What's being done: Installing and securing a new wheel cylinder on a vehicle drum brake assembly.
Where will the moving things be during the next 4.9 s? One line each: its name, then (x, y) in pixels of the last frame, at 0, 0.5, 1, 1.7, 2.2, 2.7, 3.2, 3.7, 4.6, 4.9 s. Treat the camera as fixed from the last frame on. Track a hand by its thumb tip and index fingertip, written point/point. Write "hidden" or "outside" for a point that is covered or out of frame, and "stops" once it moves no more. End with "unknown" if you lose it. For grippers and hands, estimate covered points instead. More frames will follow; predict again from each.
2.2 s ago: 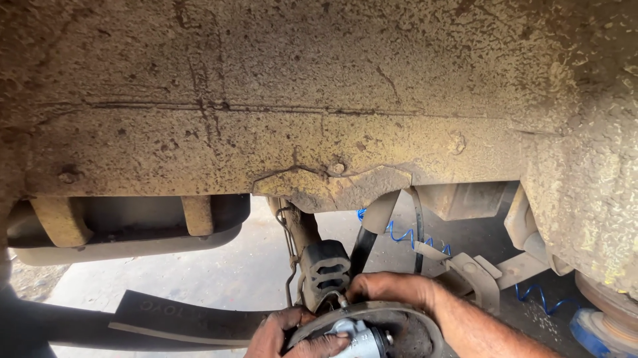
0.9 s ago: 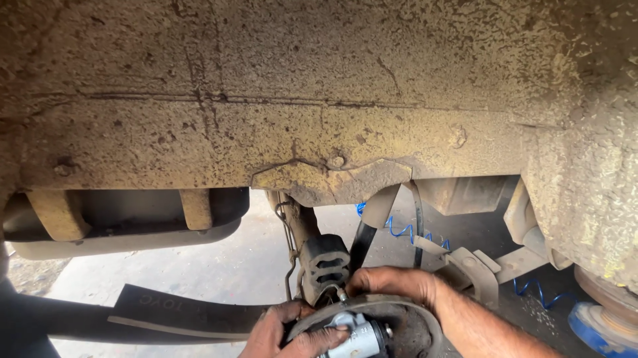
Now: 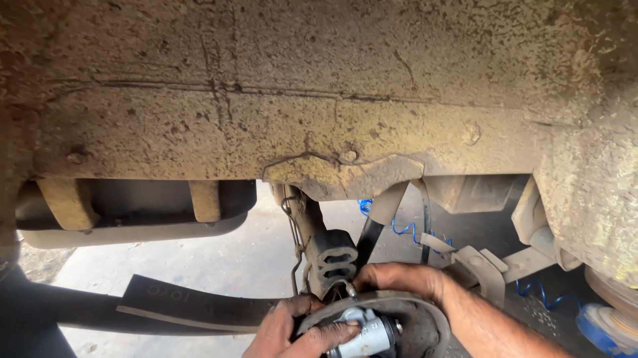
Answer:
small metal wrench: hidden hidden hidden hidden hidden hidden (309, 259) (323, 269) (328, 260) (330, 257)
left hand: (343, 324)/(324, 318) (352, 351)/(353, 331) (363, 342)/(354, 315) outside/(333, 313) outside/(328, 307) (306, 341)/(315, 308) (305, 335)/(316, 288) (313, 340)/(327, 301) (311, 337)/(318, 289) (306, 339)/(315, 295)
right hand: (364, 289)/(353, 295) (370, 296)/(352, 293) (365, 296)/(351, 301) (478, 343)/(464, 341) unknown

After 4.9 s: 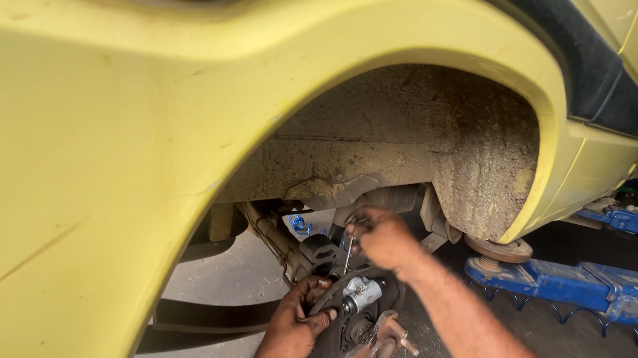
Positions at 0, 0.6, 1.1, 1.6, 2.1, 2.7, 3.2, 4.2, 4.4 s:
left hand: (334, 316)/(331, 285) (323, 322)/(324, 306) (334, 321)/(331, 287) (336, 318)/(331, 288) (334, 317)/(331, 289) (335, 320)/(330, 288) (334, 320)/(331, 290) (334, 318)/(330, 286) (300, 303)/(307, 290)
right hand: (344, 241)/(333, 226) (297, 289)/(282, 274) (328, 251)/(325, 232) (323, 250)/(312, 240) (326, 254)/(327, 235) (326, 268)/(320, 250) (326, 266)/(318, 243) (328, 244)/(325, 233) (289, 275)/(288, 261)

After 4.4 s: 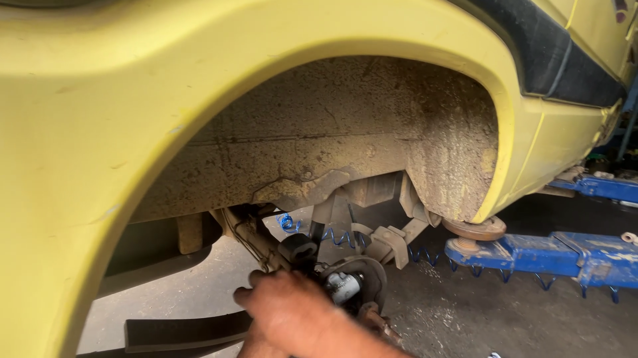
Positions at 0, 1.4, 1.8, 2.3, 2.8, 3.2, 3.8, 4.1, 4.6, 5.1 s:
small metal wrench: hidden hidden (303, 244) (337, 243) (364, 242) (365, 242) (351, 243) (333, 233) (346, 239) (358, 245)
left hand: (282, 307)/(289, 292) (307, 319)/(296, 287) (310, 317)/(305, 286) (308, 311)/(285, 274) (337, 248)/(329, 245) (343, 247)/(335, 249) (338, 252)/(329, 251) (334, 251)/(323, 245) (334, 253)/(325, 250) (333, 252)/(325, 251)
right hand: (260, 283)/(259, 269) (290, 270)/(276, 249) (292, 254)/(286, 237) (286, 254)/(277, 245) (369, 226)/(363, 230) (367, 226)/(362, 230) (359, 237)/(359, 233) (335, 227)/(336, 216) (366, 246)/(366, 245) (352, 231)/(349, 228)

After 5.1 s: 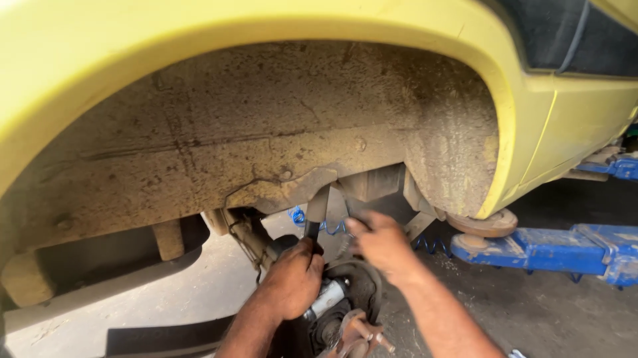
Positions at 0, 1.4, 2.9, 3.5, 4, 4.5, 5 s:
small metal wrench: (351, 242) hidden (333, 238) (351, 243) (341, 239) (355, 233) (350, 239)
left hand: (317, 252)/(313, 250) (319, 251)/(312, 251) (320, 252)/(312, 248) (319, 253)/(313, 249) (316, 254)/(314, 252) (311, 278)/(328, 260) (317, 283)/(329, 271)
right hand: (343, 227)/(342, 223) (358, 236)/(360, 231) (338, 212)/(343, 214) (354, 227)/(349, 229) (344, 217)/(348, 225) (367, 212)/(370, 210) (364, 210)/(368, 212)

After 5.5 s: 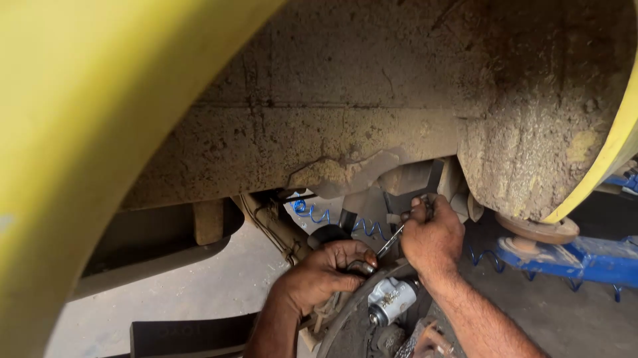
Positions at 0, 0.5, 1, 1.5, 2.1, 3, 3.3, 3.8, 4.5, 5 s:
small metal wrench: (397, 235) (408, 216) (404, 249) hidden hidden (389, 254) (387, 260) (393, 256) (402, 252) (400, 247)
left hand: (365, 289)/(376, 268) (372, 286)/(379, 278) (335, 276)/(331, 289) (329, 278)/(324, 294) (343, 273)/(338, 297) (350, 270)/(347, 293) (352, 269)/(350, 290) (346, 272)/(345, 292) (348, 272)/(347, 291) (352, 268)/(351, 293)
right hand: (414, 205)/(412, 209) (425, 200)/(427, 189) (405, 262)/(393, 255) (397, 279)/(380, 277) (386, 276)/(369, 274) (393, 266)/(389, 262) (394, 261)/(393, 259) (380, 277)/(378, 287) (399, 263)/(391, 261) (403, 261)/(388, 254)

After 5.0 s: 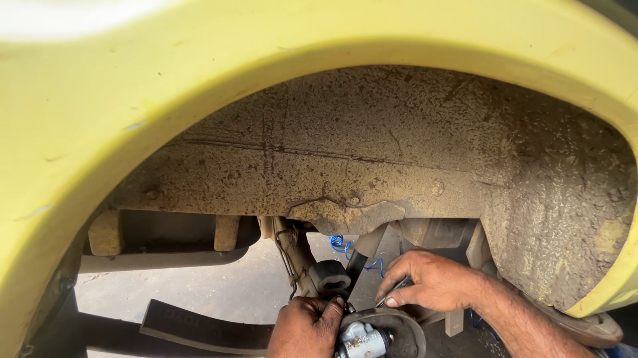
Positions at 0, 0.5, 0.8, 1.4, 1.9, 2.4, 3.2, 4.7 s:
small metal wrench: (391, 292) (393, 297) (391, 298) (387, 300) (384, 302) (377, 307) hidden hidden
right hand: (389, 306)/(380, 297) (392, 311)/(381, 308) (388, 322)/(378, 325) (391, 314)/(380, 319) (374, 283)/(391, 294) (364, 296)/(377, 284) (374, 297)/(406, 306) (394, 309)/(383, 317)

